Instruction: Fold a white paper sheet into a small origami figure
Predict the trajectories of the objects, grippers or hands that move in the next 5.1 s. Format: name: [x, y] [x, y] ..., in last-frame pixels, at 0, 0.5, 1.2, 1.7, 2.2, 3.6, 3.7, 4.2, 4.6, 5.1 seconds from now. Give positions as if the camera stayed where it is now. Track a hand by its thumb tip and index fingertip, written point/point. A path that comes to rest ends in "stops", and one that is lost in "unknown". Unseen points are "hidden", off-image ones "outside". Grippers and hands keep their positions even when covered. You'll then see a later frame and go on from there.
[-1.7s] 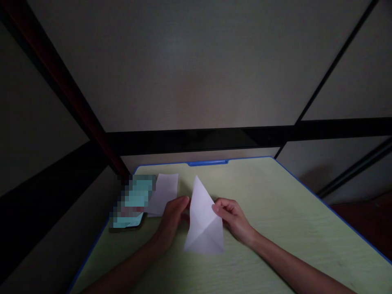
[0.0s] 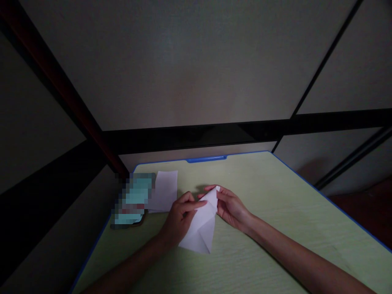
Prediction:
creased white paper sheet: [201, 222] [207, 223] [214, 237] [209, 239] [211, 241] [214, 245] [214, 244] [210, 244] [203, 231] [203, 218]
left hand: [198, 208]/[209, 202] [201, 215]/[215, 216] [214, 217]/[218, 219] [212, 223]/[212, 231] [206, 216]/[211, 222] [210, 221]/[215, 224] [210, 221]/[216, 225] [218, 224]/[218, 235] [210, 214]/[209, 224] [202, 202]/[204, 208]
right hand: [212, 191]/[206, 189] [212, 188]/[210, 194] [207, 202]/[202, 204] [210, 200]/[208, 201] [213, 198]/[206, 199] [214, 197]/[206, 205] [215, 198]/[207, 206] [211, 196]/[206, 207] [203, 209]/[207, 213] [207, 201]/[210, 209]

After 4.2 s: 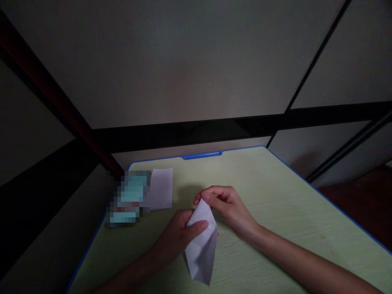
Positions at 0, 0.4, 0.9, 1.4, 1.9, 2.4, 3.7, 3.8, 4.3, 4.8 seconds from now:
creased white paper sheet: [202, 240] [196, 228] [196, 215] [195, 214] [195, 215] [196, 211] [195, 207] [195, 208] [191, 210] [191, 210]
left hand: [210, 220]/[210, 230] [203, 211]/[202, 220] [195, 199]/[197, 205] [193, 207]/[193, 213] [192, 207]/[193, 214] [191, 202]/[190, 206] [186, 191]/[188, 202] [190, 195]/[189, 205] stops
right hand: [202, 194]/[198, 204] [195, 206]/[200, 209] [199, 198]/[203, 205] [198, 205]/[199, 203] [198, 203]/[207, 207] [203, 196]/[213, 202] [202, 196]/[211, 201] [201, 197]/[210, 202] [201, 195]/[205, 196] [201, 198]/[208, 197]

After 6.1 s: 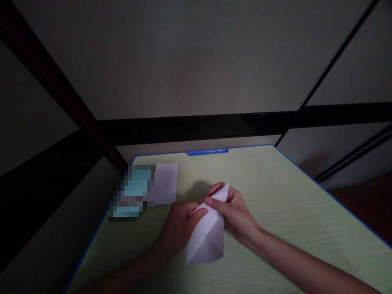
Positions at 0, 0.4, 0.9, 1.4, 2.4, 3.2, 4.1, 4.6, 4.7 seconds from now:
creased white paper sheet: [207, 229] [208, 231] [208, 229] [209, 229] [208, 232] [204, 239] [208, 251] [215, 227] [214, 225]
left hand: [206, 208]/[201, 224] [207, 209]/[198, 225] [207, 207]/[199, 224] [209, 208]/[199, 224] [208, 209]/[198, 227] [206, 209]/[197, 226] [205, 213]/[192, 230] [202, 209]/[193, 231] [201, 206]/[194, 227]
right hand: [205, 201]/[212, 193] [208, 195]/[211, 195] [214, 184]/[209, 190] [213, 184]/[208, 189] [218, 182]/[211, 194] [206, 198]/[214, 207] [212, 190]/[222, 211] [224, 174]/[233, 194] [225, 174]/[234, 194]

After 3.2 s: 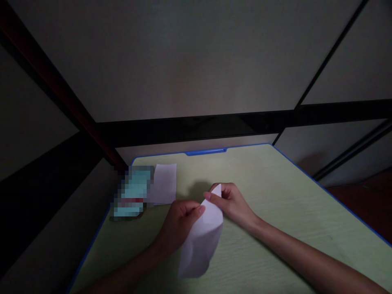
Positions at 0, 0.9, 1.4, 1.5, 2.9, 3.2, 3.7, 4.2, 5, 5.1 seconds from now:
creased white paper sheet: [203, 234] [207, 246] [213, 223] [213, 221] [215, 224] [211, 226] [204, 214] [204, 221] stops
left hand: [204, 206]/[197, 223] [204, 210]/[191, 226] [201, 206]/[192, 227] [200, 203]/[193, 224] [204, 207]/[204, 215] [208, 213]/[204, 219] [202, 200]/[193, 213] [204, 203]/[198, 213] [204, 214]/[202, 215] [201, 201]/[200, 212]
right hand: [204, 195]/[213, 204] [210, 188]/[220, 208] [221, 172]/[230, 192] [223, 172]/[231, 191] [222, 175]/[231, 193] [230, 166]/[228, 186] [210, 205]/[208, 206] [210, 200]/[215, 201] [206, 205]/[210, 203] [206, 201]/[213, 207]

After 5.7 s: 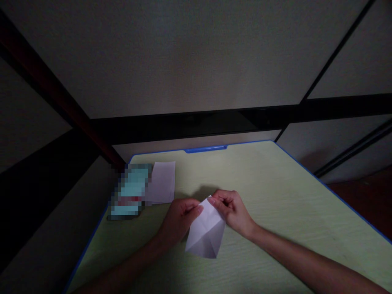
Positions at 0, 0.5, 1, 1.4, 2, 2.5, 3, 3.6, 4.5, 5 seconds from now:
creased white paper sheet: [206, 226] [201, 220] [203, 219] [199, 208] [200, 216] [208, 215] [201, 206] [206, 195] [204, 210] [201, 215]
left hand: [203, 207]/[202, 220] [200, 202]/[199, 209] [201, 207]/[198, 192] [198, 198]/[195, 188] [194, 191]/[192, 206] [201, 201]/[193, 214] [189, 190]/[186, 204] [201, 202]/[201, 198] [193, 193]/[200, 194] [198, 198]/[199, 203]
right hand: [207, 199]/[214, 211] [207, 204]/[208, 197] [205, 211]/[200, 197] [212, 192]/[206, 198] [211, 196]/[206, 189] [213, 189]/[207, 194] [207, 202]/[207, 208] [213, 188]/[214, 196] [209, 198]/[205, 201] [211, 200]/[206, 203]

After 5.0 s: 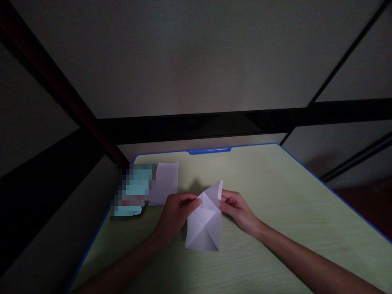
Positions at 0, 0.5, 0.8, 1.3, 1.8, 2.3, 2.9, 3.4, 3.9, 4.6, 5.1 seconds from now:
creased white paper sheet: [205, 219] [205, 225] [205, 224] [208, 227] [213, 239] [212, 235] [212, 236] [207, 232] [214, 234] [203, 223] [205, 231]
left hand: [202, 201]/[203, 206] [204, 204]/[205, 210] [204, 202]/[204, 211] [206, 204]/[205, 212] [207, 210]/[206, 214] [204, 208]/[204, 215] [204, 209]/[205, 213] [205, 208]/[205, 216] [207, 216]/[210, 215] [200, 206]/[201, 214] [199, 212]/[208, 214]
right hand: [215, 204]/[210, 207] [210, 210]/[212, 212] [217, 203]/[215, 211] [212, 210]/[210, 211] [210, 218]/[212, 224] [210, 214]/[213, 221] [209, 213]/[212, 220] [212, 216]/[212, 216] [208, 213]/[215, 216] [215, 226]/[206, 205] [208, 208]/[211, 210]

